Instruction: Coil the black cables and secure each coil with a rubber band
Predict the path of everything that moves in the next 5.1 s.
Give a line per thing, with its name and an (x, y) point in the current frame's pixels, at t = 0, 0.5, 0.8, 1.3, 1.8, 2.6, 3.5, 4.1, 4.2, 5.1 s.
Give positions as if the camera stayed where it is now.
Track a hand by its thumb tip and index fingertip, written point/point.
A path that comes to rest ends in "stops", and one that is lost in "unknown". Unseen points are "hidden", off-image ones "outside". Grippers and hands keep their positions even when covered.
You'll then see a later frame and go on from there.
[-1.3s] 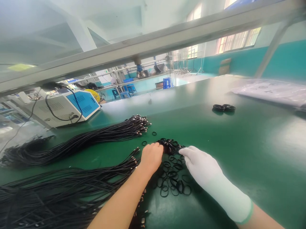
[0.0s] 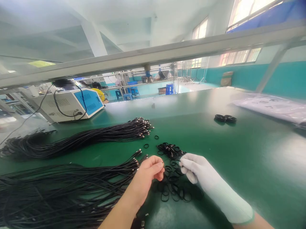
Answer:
black rubber band: hidden hidden hidden (167, 145) (161, 152) (169, 167) hidden hidden hidden hidden
left hand: (163, 166)/(164, 170) (166, 159)/(168, 159) (168, 150)/(170, 152) (168, 149)/(166, 150) (163, 159)/(163, 163) (168, 167)/(171, 172) (165, 156)/(167, 156) (170, 154)/(172, 154) (173, 151)/(178, 150) (177, 152)/(175, 157)
right hand: (183, 162)/(183, 167) (190, 161)/(186, 167) (188, 159)/(184, 164) (187, 156)/(183, 161) (182, 159)/(184, 164) (186, 163)/(187, 167) (190, 157)/(186, 162) (199, 149)/(194, 152) (199, 149)/(194, 152) (200, 150)/(197, 154)

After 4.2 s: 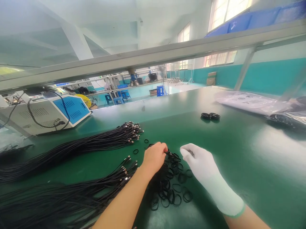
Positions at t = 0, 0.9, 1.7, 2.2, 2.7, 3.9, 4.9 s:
left hand: (162, 155)/(167, 153) (165, 156)/(164, 162) (154, 147)/(157, 148) (157, 142)/(159, 143) (152, 153)/(156, 154) (152, 152)/(155, 151) (154, 165)/(153, 167)
right hand: (185, 150)/(181, 154) (186, 151)/(184, 155) (186, 152)/(181, 148) (180, 153)/(175, 149) (178, 152)/(175, 148) (179, 153)/(175, 151) (176, 175)/(177, 177)

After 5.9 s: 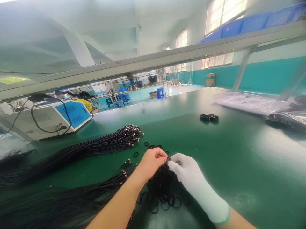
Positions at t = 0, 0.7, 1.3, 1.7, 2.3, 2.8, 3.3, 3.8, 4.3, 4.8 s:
black rubber band: (168, 160) (150, 164) (161, 173) hidden hidden hidden hidden hidden hidden hidden
black rubber band: hidden hidden hidden hidden hidden (150, 155) (164, 176) (172, 171) hidden hidden
left hand: (165, 159)/(167, 160) (149, 160)/(149, 164) (159, 174)/(160, 173) (144, 164)/(145, 170) (145, 152)/(146, 153) (150, 158)/(150, 159) (157, 182)/(160, 183) (156, 184)/(158, 185) (154, 148)/(154, 150) (162, 150)/(163, 154)
right hand: (172, 163)/(171, 165) (177, 179)/(177, 181) (166, 177)/(170, 182) (170, 176)/(174, 181) (175, 163)/(173, 170) (171, 165)/(169, 170) (170, 175)/(173, 185) (172, 172)/(173, 178) (177, 163)/(176, 169) (174, 158)/(171, 161)

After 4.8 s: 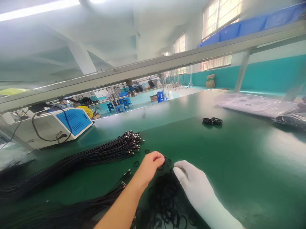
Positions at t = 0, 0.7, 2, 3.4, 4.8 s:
left hand: (165, 159)/(166, 163) (158, 158)/(160, 160) (162, 159)/(164, 162) (149, 163)/(153, 165) (152, 160)/(154, 160)
right hand: (178, 170)/(174, 172) (179, 171)/(177, 164) (184, 169)/(176, 169) (177, 168)/(177, 172) (183, 165)/(177, 161)

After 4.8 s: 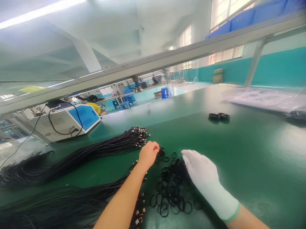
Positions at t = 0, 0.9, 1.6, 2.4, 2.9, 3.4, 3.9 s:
black rubber band: (160, 150) (171, 167) (176, 163) hidden hidden hidden hidden
left hand: (158, 151)/(160, 152) (164, 168)/(165, 168) (172, 166)/(173, 170) (155, 165)/(157, 169) (153, 155)/(156, 156) (157, 150)/(156, 153) (175, 168)/(176, 171)
right hand: (188, 156)/(182, 152) (181, 161)/(181, 162) (182, 161)/(180, 158) (188, 160)/(189, 167) (184, 161)/(184, 168) (181, 163)/(180, 170) (177, 165)/(177, 170)

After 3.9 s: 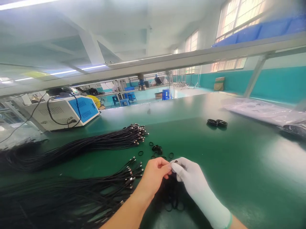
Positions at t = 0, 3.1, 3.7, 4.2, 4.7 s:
black cable with metal plugs: hidden (53, 174) outside outside outside
left hand: (172, 167)/(172, 170) (18, 184)/(32, 179) outside (110, 210)/(114, 181) (136, 208)/(139, 221)

